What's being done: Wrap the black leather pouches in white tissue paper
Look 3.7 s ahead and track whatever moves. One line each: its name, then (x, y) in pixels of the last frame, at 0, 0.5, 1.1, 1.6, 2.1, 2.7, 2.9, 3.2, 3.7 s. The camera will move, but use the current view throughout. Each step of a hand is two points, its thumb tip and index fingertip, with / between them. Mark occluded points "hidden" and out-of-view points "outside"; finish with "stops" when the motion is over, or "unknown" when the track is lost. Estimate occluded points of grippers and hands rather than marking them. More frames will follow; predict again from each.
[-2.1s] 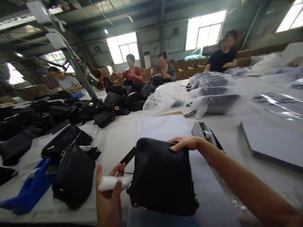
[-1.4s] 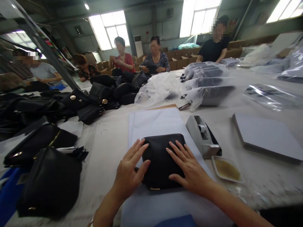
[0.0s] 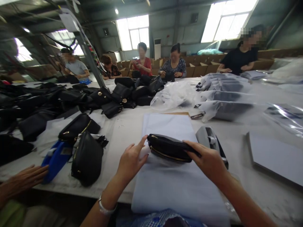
black leather pouch with gold zipper: (171, 150) (159, 176) (148, 183) (143, 185) (145, 180) (153, 186) (155, 182) (155, 181) (158, 183)
left hand: (145, 154)/(146, 136) (143, 157)/(141, 143) (134, 154)/(139, 153) (134, 178)/(133, 166) (157, 186)/(159, 185) (141, 185)/(145, 173) (140, 196)/(142, 190) (142, 187)/(146, 175) (150, 193)/(148, 190)
right hand: (188, 150)/(183, 141) (171, 166)/(171, 165) (150, 163)/(142, 154) (149, 164)/(143, 160) (151, 164)/(143, 156) (155, 178)/(147, 154) (162, 162)/(153, 148) (162, 159)/(154, 148) (168, 170)/(154, 149)

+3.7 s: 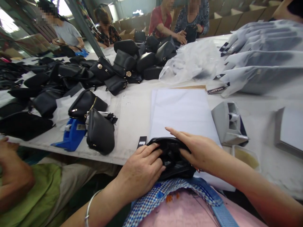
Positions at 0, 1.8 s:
left hand: (164, 168)/(162, 165) (159, 146)/(162, 147)
right hand: (182, 147)/(167, 128) (183, 147)/(167, 136)

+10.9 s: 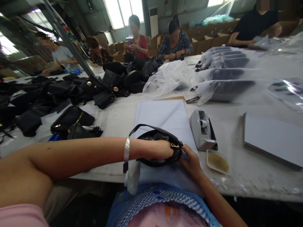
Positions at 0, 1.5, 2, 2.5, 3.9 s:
black leather pouch with gold zipper: (157, 150) (159, 144) (156, 144) (154, 143) (157, 145)
right hand: (177, 154)/(176, 149) (168, 158)/(161, 152) (147, 150)/(150, 149) (156, 148)/(155, 152) (164, 159)/(157, 143)

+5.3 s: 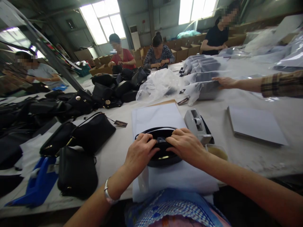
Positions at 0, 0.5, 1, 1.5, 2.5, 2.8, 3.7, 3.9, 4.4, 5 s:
black leather pouch with gold zipper: (162, 149) (159, 153) (159, 153) (160, 161) (156, 152) (156, 152) (155, 152) (157, 152) (156, 151) (166, 150)
left hand: (157, 148)/(155, 144) (155, 160)/(157, 147) (153, 166)/(155, 154) (151, 166)/(155, 158) (134, 141)/(129, 124) (139, 144)/(144, 140) (142, 150)/(139, 149) (143, 152)/(141, 151) (140, 150)/(143, 148) (159, 144)/(158, 136)
right hand: (168, 149)/(170, 145) (164, 156)/(163, 146) (163, 164)/(159, 148) (168, 161)/(159, 158) (176, 136)/(172, 129) (171, 137)/(164, 133) (152, 156)/(145, 149) (148, 167)/(148, 152) (164, 160)/(157, 155) (174, 152)/(174, 130)

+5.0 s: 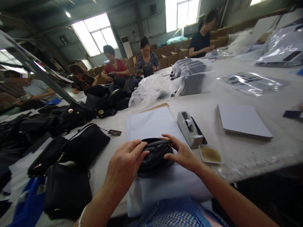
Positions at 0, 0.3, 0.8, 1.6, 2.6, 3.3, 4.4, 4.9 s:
black leather pouch with gold zipper: (154, 158) (157, 159) (150, 155) (151, 158) (151, 157) (158, 162) (147, 166) (149, 167)
left hand: (146, 152)/(146, 144) (146, 153)/(149, 151) (175, 149)/(177, 149) (174, 146)/(171, 145) (173, 147)/(174, 145) (147, 157)/(146, 157) (128, 168)/(125, 156) (141, 164)/(143, 156)
right hand: (164, 158)/(163, 135) (162, 152)/(163, 138) (167, 147)/(169, 130) (164, 150)/(164, 135) (166, 151)/(165, 134) (164, 152)/(165, 137) (156, 154)/(151, 146) (157, 164)/(148, 155)

